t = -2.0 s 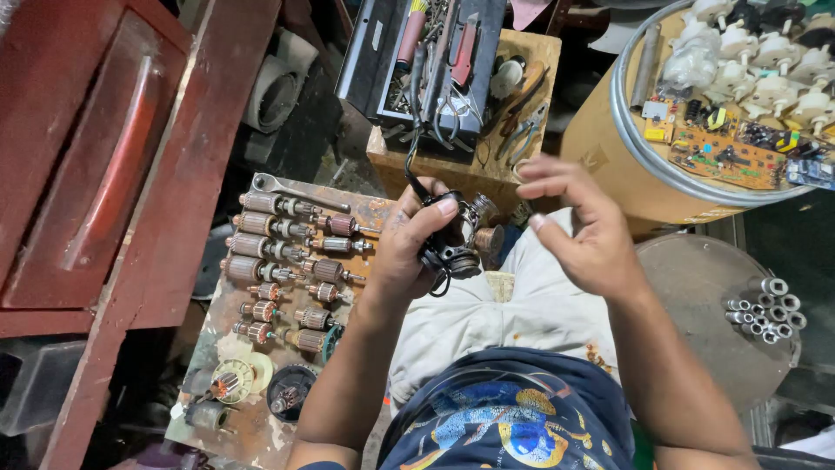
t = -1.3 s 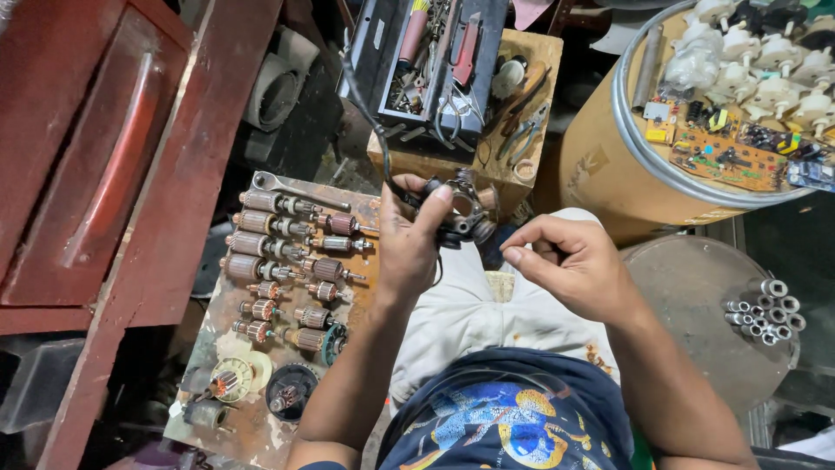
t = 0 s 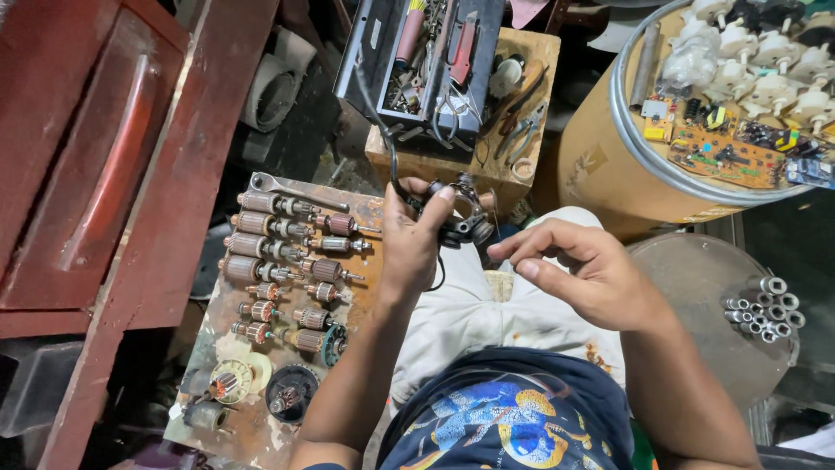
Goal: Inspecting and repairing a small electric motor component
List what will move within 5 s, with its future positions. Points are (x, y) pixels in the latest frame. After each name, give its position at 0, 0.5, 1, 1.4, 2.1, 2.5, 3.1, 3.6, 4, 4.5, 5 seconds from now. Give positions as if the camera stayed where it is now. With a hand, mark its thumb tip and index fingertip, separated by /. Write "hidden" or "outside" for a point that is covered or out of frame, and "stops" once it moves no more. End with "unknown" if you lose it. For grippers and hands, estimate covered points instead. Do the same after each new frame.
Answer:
motor stator with copper coils and black cable: (455, 211) (452, 206) (460, 211) (461, 213) (469, 228) (452, 215) (451, 218) (456, 213) (466, 217) (475, 231) (459, 238)
left hand: (448, 190)/(429, 186) (445, 190)/(418, 189) (460, 199)/(428, 195) (453, 200)/(425, 195) (474, 209)/(447, 198) (438, 187)/(424, 188) (438, 190)/(432, 188) (447, 191)/(430, 190) (467, 198)/(444, 191) (479, 216)/(454, 200) (453, 217)/(441, 196)
right hand: (520, 267)/(513, 264) (564, 208)/(569, 199) (542, 213)/(542, 187) (512, 224)/(508, 225) (534, 203)/(525, 203) (519, 245)/(512, 249) (518, 249)/(510, 247) (525, 261)/(516, 260) (531, 250)/(523, 249) (539, 236)/(528, 230) (597, 188)/(598, 181)

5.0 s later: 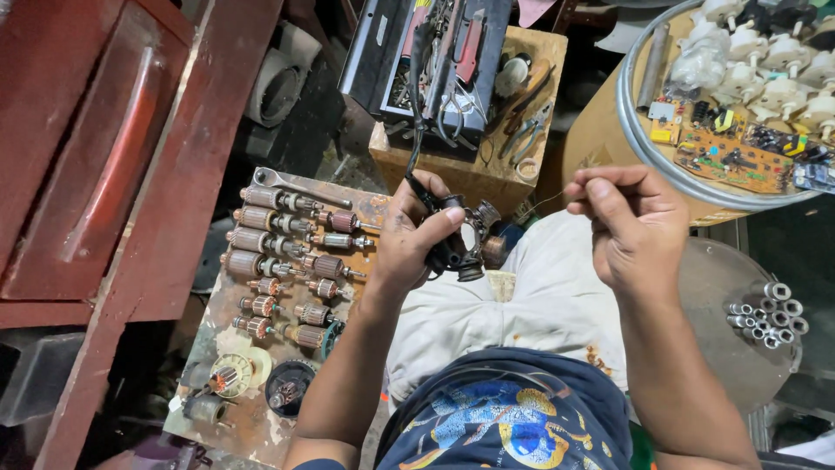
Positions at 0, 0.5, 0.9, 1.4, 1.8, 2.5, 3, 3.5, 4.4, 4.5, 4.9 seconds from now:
motor stator with copper coils and black cable: (459, 238) (442, 210) (464, 223) (469, 207) (466, 214) (460, 214) (465, 215) (471, 223) (467, 236) (475, 239) (455, 227)
left hand: (453, 216)/(442, 195) (435, 195)/(415, 187) (464, 209)/(437, 198) (468, 198)/(437, 190) (450, 186)/(442, 189) (455, 191)/(436, 189) (460, 194)/(437, 189) (468, 201)/(443, 195) (462, 208)/(451, 198) (471, 213)/(455, 201) (441, 198)/(440, 193)
right hand: (598, 188)/(600, 181) (567, 222)/(562, 207) (531, 214)/(536, 177) (529, 232)/(524, 229) (573, 249)/(563, 252) (545, 261)/(537, 259) (536, 252)/(529, 250) (540, 241)/(534, 237) (523, 219)/(519, 215) (534, 212)/(529, 207) (528, 235)/(523, 231)

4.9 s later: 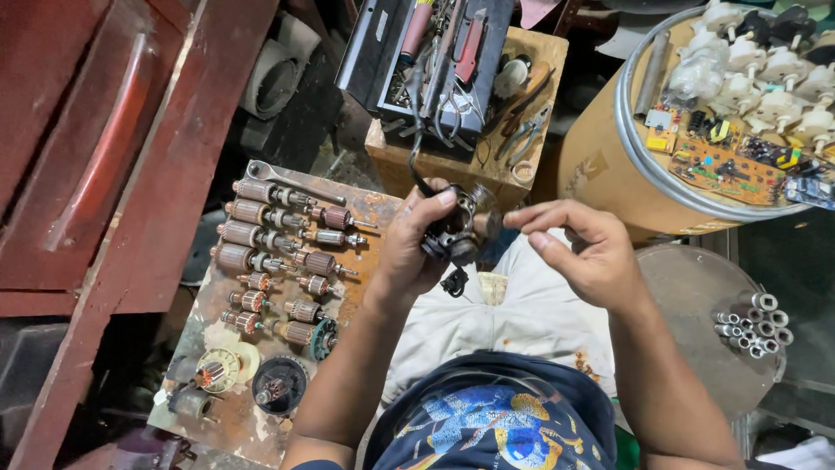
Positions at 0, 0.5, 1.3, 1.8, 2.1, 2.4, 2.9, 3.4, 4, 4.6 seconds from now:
motor stator with copper coils and black cable: (459, 226) (469, 222) (473, 228) (469, 224) (476, 236) (468, 249) (475, 251) (475, 233) (469, 233) (460, 220)
left hand: (447, 196)/(445, 191) (464, 205)/(439, 192) (471, 212)/(446, 198) (469, 209)/(445, 195) (467, 220)/(448, 202) (462, 233)/(466, 195) (474, 234)/(467, 194) (477, 217)/(459, 189) (462, 206)/(452, 193) (449, 188)/(440, 186)
right hand: (534, 237)/(528, 233) (561, 234)/(557, 227) (520, 242)/(515, 225) (533, 217)/(525, 225) (564, 195)/(558, 199) (580, 247)/(535, 242) (525, 266)/(515, 264) (521, 238)/(514, 231) (545, 196)/(537, 198) (532, 216)/(523, 216)

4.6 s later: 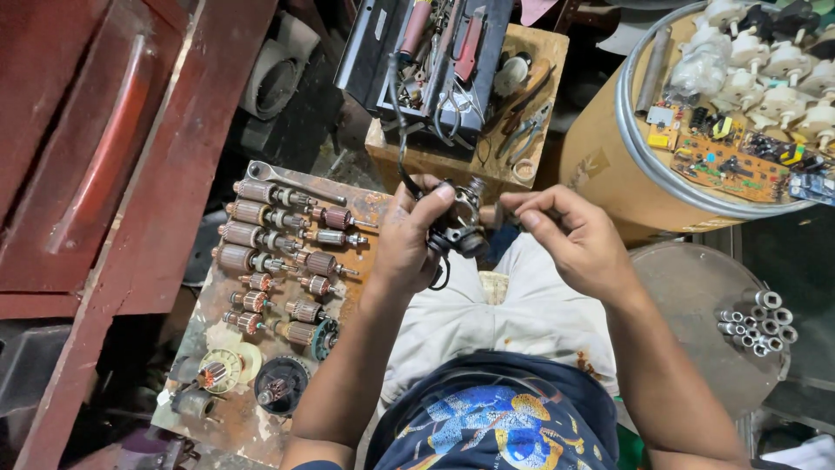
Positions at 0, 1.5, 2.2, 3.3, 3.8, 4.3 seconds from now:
motor stator with copper coils and black cable: (458, 219) (471, 222) (457, 208) (456, 208) (473, 236) (455, 207)
left hand: (446, 187)/(438, 185) (473, 200)/(450, 192) (447, 184)/(429, 184) (445, 189)/(425, 185) (473, 210)/(454, 199) (448, 189)/(425, 184)
right hand: (530, 214)/(521, 214) (531, 234)/(523, 231) (527, 249)/(522, 247) (529, 216)/(524, 205) (539, 191)/(529, 190) (538, 249)/(530, 257)

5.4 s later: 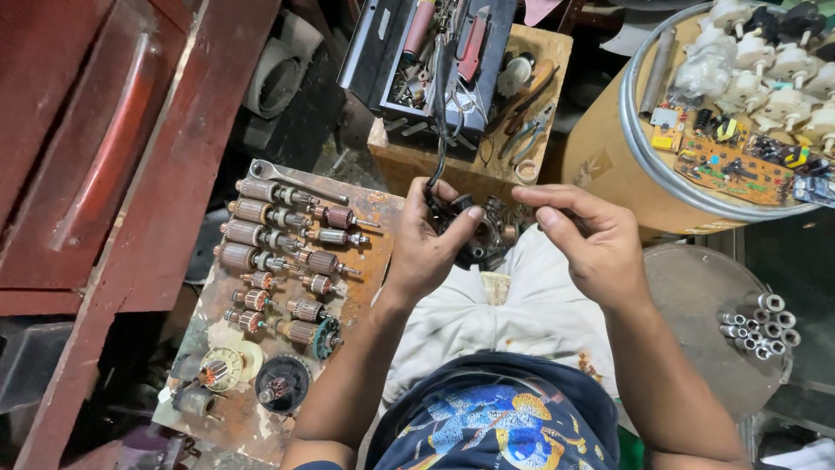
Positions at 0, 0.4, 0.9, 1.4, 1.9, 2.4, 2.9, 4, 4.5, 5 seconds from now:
motor stator with copper coils and black cable: (476, 230) (462, 224) (457, 215) (471, 230) (465, 237) (473, 236) (456, 221) (474, 241) (475, 246) (462, 238)
left hand: (486, 214)/(463, 198) (453, 193)/(449, 189) (439, 184)/(434, 181) (462, 203)/(447, 195) (456, 209)/(449, 198) (463, 209)/(449, 197) (445, 194)/(433, 190) (472, 212)/(453, 198) (476, 215)/(469, 202) (460, 205)/(461, 196)
right hand: (540, 212)/(526, 197) (522, 223)/(511, 210) (519, 244)/(505, 230) (552, 219)/(550, 203) (594, 187)/(605, 173) (546, 229)/(540, 219) (590, 217)/(596, 187) (519, 251)/(501, 233) (532, 251)/(530, 246) (517, 258)/(510, 254)

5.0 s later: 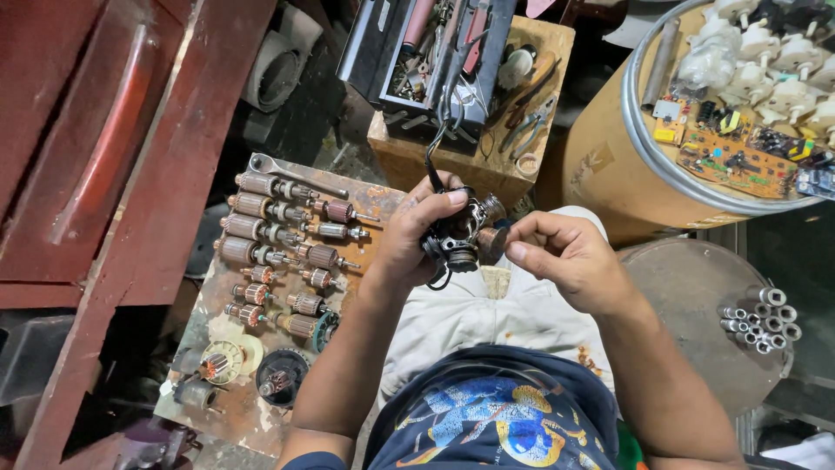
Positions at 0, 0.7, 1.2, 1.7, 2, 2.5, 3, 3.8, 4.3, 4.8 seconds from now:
motor stator with copper coils and black cable: (461, 232) (469, 236) (447, 225) (454, 213) (454, 213) (469, 220) (468, 214) (461, 206) (481, 233) (470, 230)
left hand: (458, 199)/(460, 190) (466, 206)/(457, 191) (438, 197)/(447, 185) (444, 189)/(426, 179) (440, 191)/(420, 179) (465, 203)/(438, 191) (463, 198)/(437, 187) (454, 184)/(433, 181) (483, 213)/(458, 196) (464, 200)/(451, 191)
right hand: (517, 252)/(510, 248) (526, 228)/(514, 222) (580, 197)/(571, 194) (587, 261)/(583, 257) (604, 202)/(606, 149) (520, 226)/(519, 216) (523, 225)/(521, 225) (554, 256)/(549, 259) (563, 201)/(558, 197) (531, 215)/(528, 209)

